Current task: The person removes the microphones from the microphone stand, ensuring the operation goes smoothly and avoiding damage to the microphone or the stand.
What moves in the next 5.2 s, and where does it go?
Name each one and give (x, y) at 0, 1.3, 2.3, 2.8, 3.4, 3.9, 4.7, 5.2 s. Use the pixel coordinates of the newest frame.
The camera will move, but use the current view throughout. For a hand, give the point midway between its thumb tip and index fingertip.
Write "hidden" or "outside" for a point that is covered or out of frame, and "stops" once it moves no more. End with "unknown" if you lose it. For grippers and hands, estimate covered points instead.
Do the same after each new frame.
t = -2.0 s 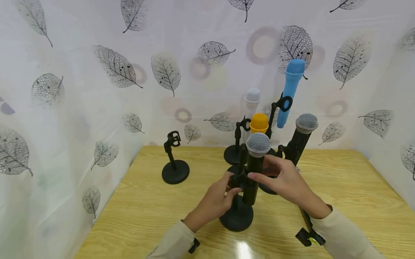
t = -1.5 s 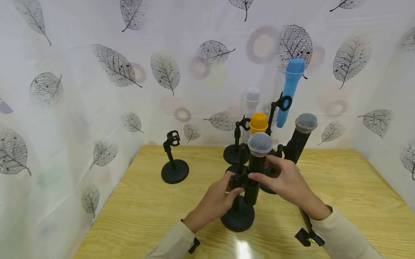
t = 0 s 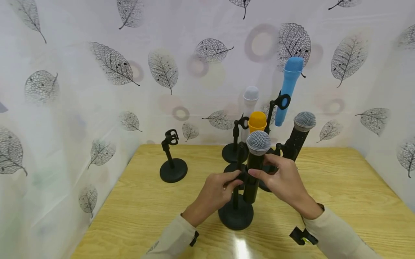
black microphone with silver mesh head: (254, 165) (254, 164) (254, 159) (256, 158) (255, 157) stops
right hand: (253, 169) (253, 168) (252, 161) stops

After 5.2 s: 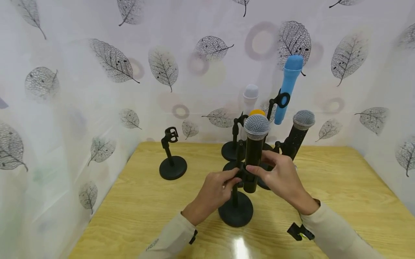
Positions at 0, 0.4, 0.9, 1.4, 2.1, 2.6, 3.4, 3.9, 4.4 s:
black microphone with silver mesh head: (253, 153) (253, 151) (253, 149) (253, 146) (254, 142) (254, 140) (255, 138) (254, 138) (255, 134)
right hand: (250, 162) (249, 160) (249, 158) (249, 157) (250, 154) (249, 152) (250, 158) stops

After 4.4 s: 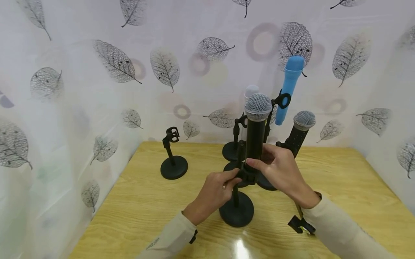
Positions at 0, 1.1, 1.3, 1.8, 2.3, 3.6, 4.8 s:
black microphone with silver mesh head: (255, 135) (262, 128) (264, 128) (262, 129) (292, 105) (330, 131) (339, 160)
black microphone stand with open cradle clip: (236, 199) (235, 200) (235, 200) (235, 200) (235, 200) (194, 190) (169, 186)
left hand: (242, 176) (242, 177) (242, 177) (242, 177) (242, 176) (192, 170) (162, 165)
right hand: (249, 156) (253, 148) (254, 147) (253, 148) (276, 128) (319, 149) (337, 171)

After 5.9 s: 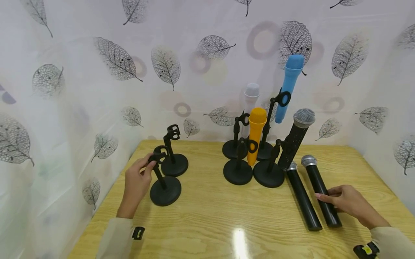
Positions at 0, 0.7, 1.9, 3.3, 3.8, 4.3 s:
orange plastic microphone: (255, 135) (255, 135) (255, 135) (255, 135) (253, 139) (250, 146)
black microphone stand with ring clamp: (239, 160) (239, 160) (239, 160) (239, 161) (237, 165) (235, 171)
left hand: (153, 158) (152, 158) (219, 157) (243, 149) (241, 153) (238, 160)
right hand: (322, 194) (319, 197) (326, 187) (289, 184) (275, 177) (267, 169)

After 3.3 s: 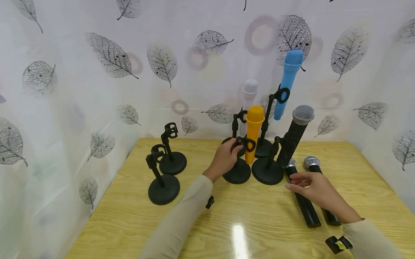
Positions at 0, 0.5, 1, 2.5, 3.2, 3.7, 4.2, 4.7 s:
orange plastic microphone: (253, 134) (251, 137) (249, 144) (246, 157) (246, 159) (247, 151) (247, 152) (248, 144)
black microphone stand with ring clamp: (238, 159) (236, 163) (234, 170) (230, 184) stops
left hand: (242, 146) (240, 151) (237, 158) (235, 171) stops
right hand: (288, 182) (274, 175) (266, 167) (244, 161) (243, 163) (245, 156) (246, 162) (246, 156)

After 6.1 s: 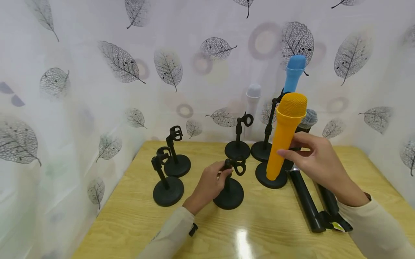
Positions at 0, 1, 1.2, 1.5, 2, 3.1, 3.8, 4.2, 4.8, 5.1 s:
orange plastic microphone: (284, 136) (325, 161) (330, 165) (334, 172) (333, 182) (315, 192) stops
black microphone stand with ring clamp: (228, 183) (221, 175) (217, 171) (214, 167) (210, 158) (207, 151) (207, 149) stops
left hand: (233, 170) (223, 161) (219, 159) (215, 155) (210, 147) (207, 140) (206, 138) (205, 138) (219, 160) (234, 154)
right hand: (279, 146) (323, 164) (328, 167) (333, 173) (333, 179) (313, 188) (313, 193) (312, 194) (321, 184) (316, 186)

